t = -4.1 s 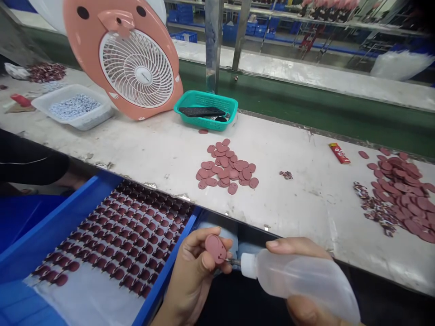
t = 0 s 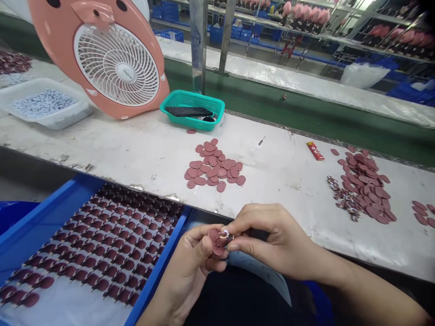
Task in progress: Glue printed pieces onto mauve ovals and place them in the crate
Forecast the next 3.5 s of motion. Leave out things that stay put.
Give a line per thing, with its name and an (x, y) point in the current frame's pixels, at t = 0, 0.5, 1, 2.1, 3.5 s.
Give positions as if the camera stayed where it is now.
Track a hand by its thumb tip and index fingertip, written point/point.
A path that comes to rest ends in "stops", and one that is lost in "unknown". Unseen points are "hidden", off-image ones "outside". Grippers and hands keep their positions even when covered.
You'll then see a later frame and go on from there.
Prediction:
mauve oval: (216, 241) (214, 240) (215, 251) (217, 252) (201, 224)
small printed figure piece: (225, 236) (221, 238) (222, 261) (217, 257) (204, 231)
left hand: (212, 235)/(221, 231) (210, 232)/(219, 229) (218, 255)/(221, 239) (216, 246)/(221, 239) (185, 232)/(196, 220)
right hand: (227, 248)/(222, 239) (225, 246)/(220, 241) (233, 267)/(223, 261) (230, 261)/(218, 254) (213, 230)/(204, 230)

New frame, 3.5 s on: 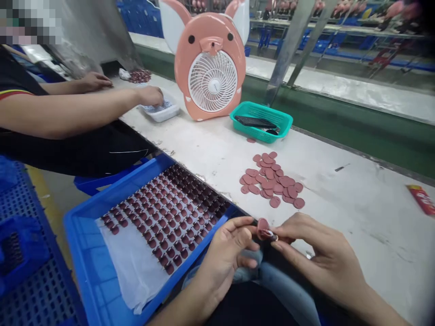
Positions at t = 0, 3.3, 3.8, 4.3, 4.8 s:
translucent glue bottle: (319, 179) (323, 260) (311, 237) (427, 303) (399, 317)
mauve oval: hidden (293, 266) (280, 252) (276, 245) (272, 249)
left hand: (253, 228)/(252, 222) (289, 257)/(282, 256) (280, 246)/(283, 241) (280, 244)/(271, 234) (272, 251)/(268, 235)
right hand: (276, 239)/(270, 235) (305, 278)/(302, 253) (315, 252)/(318, 226) outside/(394, 262) outside/(363, 270)

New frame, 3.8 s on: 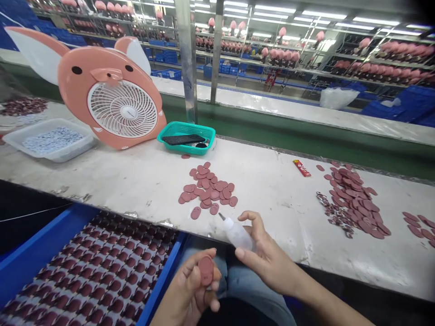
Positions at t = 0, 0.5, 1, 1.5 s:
translucent glue bottle: (239, 235) (259, 245) (237, 265) (231, 265)
mauve oval: (206, 270) (196, 268) (196, 273) (195, 274)
left hand: (200, 265)/(213, 254) (192, 267)/(198, 254) (193, 276)/(194, 257) (193, 278)/(193, 259)
right hand: (237, 250)/(237, 224) (295, 267)/(269, 236) (262, 311)/(246, 258) (253, 294)/(240, 257)

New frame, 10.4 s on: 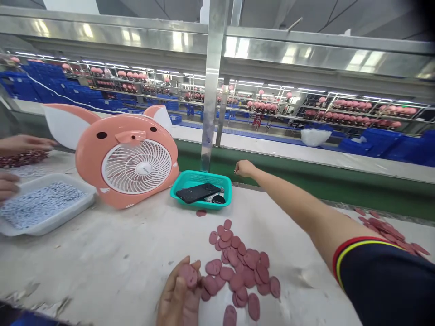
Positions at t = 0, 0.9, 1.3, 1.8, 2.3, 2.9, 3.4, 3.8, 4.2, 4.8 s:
mauve oval: (188, 276) outside hidden hidden hidden hidden hidden hidden hidden outside
small printed figure piece: (236, 169) hidden hidden hidden hidden hidden hidden hidden hidden outside

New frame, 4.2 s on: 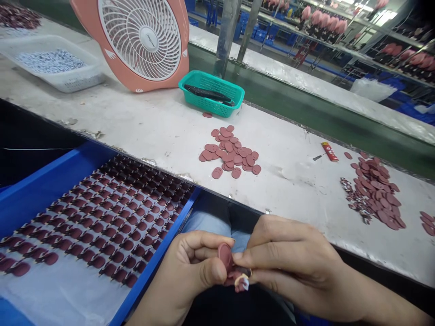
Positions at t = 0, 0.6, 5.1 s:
mauve oval: (226, 259) (216, 209) hidden
small printed figure piece: (241, 280) (216, 216) hidden
left hand: (234, 266)/(231, 247) (206, 224)/(195, 213) unknown
right hand: (250, 274)/(233, 266) (226, 222)/(219, 217) outside/(399, 206)

